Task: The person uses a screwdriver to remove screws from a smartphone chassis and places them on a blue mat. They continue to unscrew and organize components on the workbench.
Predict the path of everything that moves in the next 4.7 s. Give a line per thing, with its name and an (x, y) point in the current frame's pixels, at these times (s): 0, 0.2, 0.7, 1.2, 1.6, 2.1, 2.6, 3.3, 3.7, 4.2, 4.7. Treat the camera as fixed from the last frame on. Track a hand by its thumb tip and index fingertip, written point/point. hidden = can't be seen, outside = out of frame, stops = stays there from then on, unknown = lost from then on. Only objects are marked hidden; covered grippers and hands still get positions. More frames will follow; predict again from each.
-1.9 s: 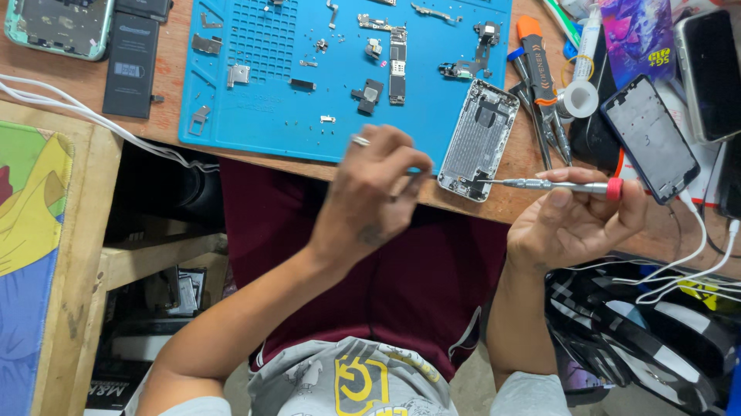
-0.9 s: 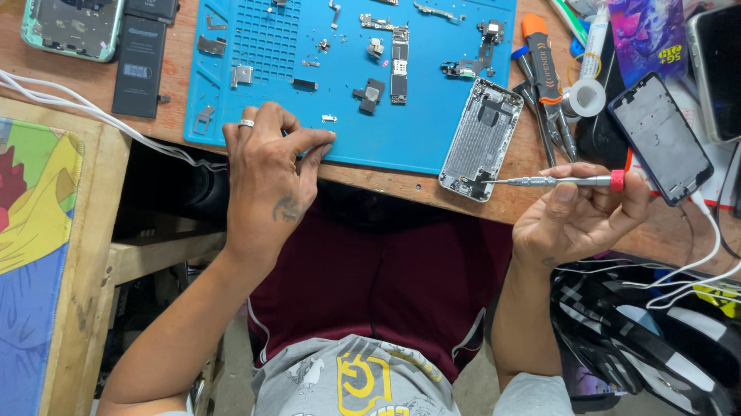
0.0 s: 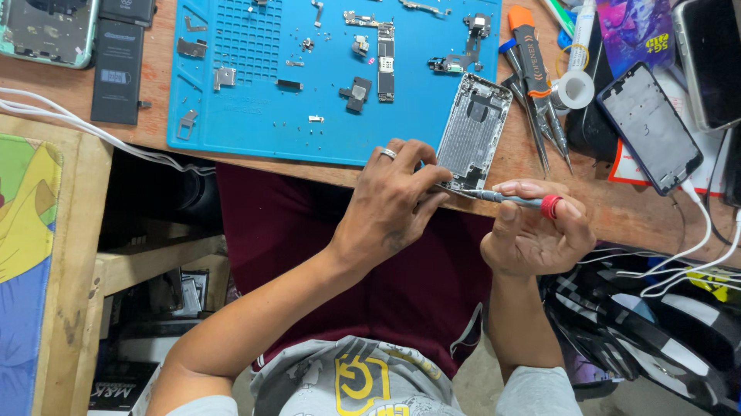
silver screwdriver with red cap: (507, 199) (504, 198) (480, 201) (469, 207) (475, 203) (485, 199) (494, 190) (509, 191) (511, 191) (536, 181) (534, 180)
left hand: (443, 198)/(445, 178) (443, 198)/(446, 179) (430, 189)/(444, 179) (421, 189)/(443, 179) (429, 188)/(443, 178) (428, 186)/(442, 176) (433, 184)/(444, 176) (443, 192)/(444, 176) (443, 189)/(439, 181) (323, 165)/(315, 160) (304, 166)/(299, 158)
right hand: (505, 208)/(564, 205) (500, 206)/(553, 201) (464, 203)/(511, 206) (465, 207)/(493, 208) (460, 222)/(509, 217) (491, 206)/(532, 199) (487, 197)/(541, 184) (511, 196)/(574, 189) (512, 195)/(580, 190) (533, 185)/(614, 176) (532, 185)/(606, 176)

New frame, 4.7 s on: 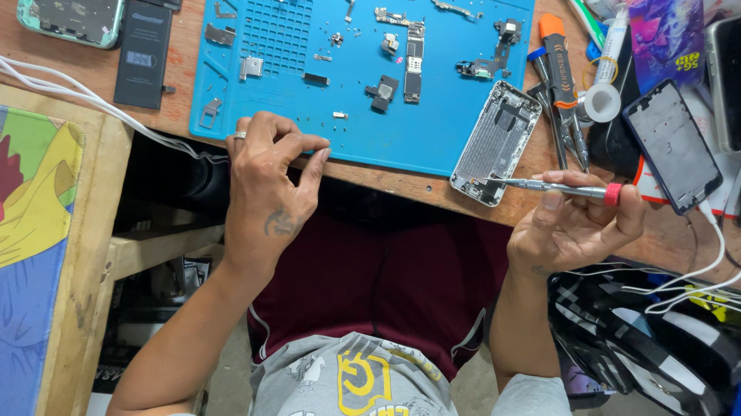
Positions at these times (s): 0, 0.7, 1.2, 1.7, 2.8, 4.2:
silver screwdriver with red cap: (557, 187) (555, 186) (556, 186) (556, 187) (541, 213) (521, 219)
left hand: (326, 158)/(322, 149) (342, 156)/(347, 143) (322, 152)/(328, 142) (325, 149)/(334, 134) (473, 201)/(474, 192) (468, 202)/(470, 192)
right hand: (554, 193)/(632, 189) (553, 190)/(629, 188) (553, 189)/(626, 189) (554, 191)/(627, 189) (547, 217)/(605, 224) (520, 222)/(565, 230)

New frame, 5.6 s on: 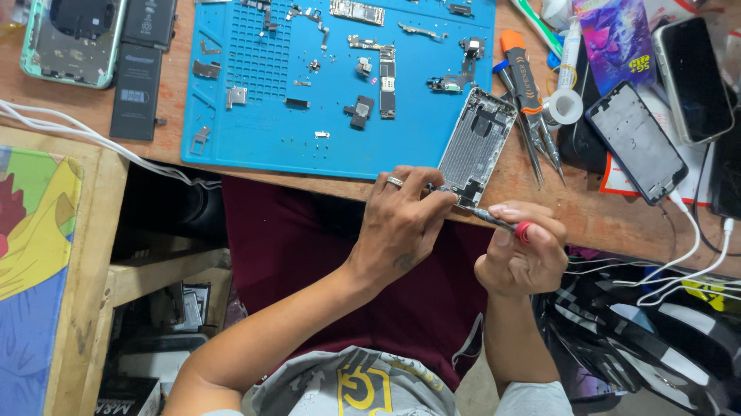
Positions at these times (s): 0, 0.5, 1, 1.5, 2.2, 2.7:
silver screwdriver with red cap: (497, 221) (495, 216) (517, 215) (525, 215) (522, 205) (523, 204)
left hand: (447, 209)/(449, 199) (448, 209)/(457, 192) (457, 213)/(456, 194) (444, 209)/(444, 201) (327, 180)/(327, 169) (322, 181)/(326, 169)
right hand: (499, 230)/(534, 226) (493, 223)/(526, 219) (520, 222)/(578, 218) (533, 223)/(600, 216) (532, 209)/(591, 199) (534, 207)/(587, 199)

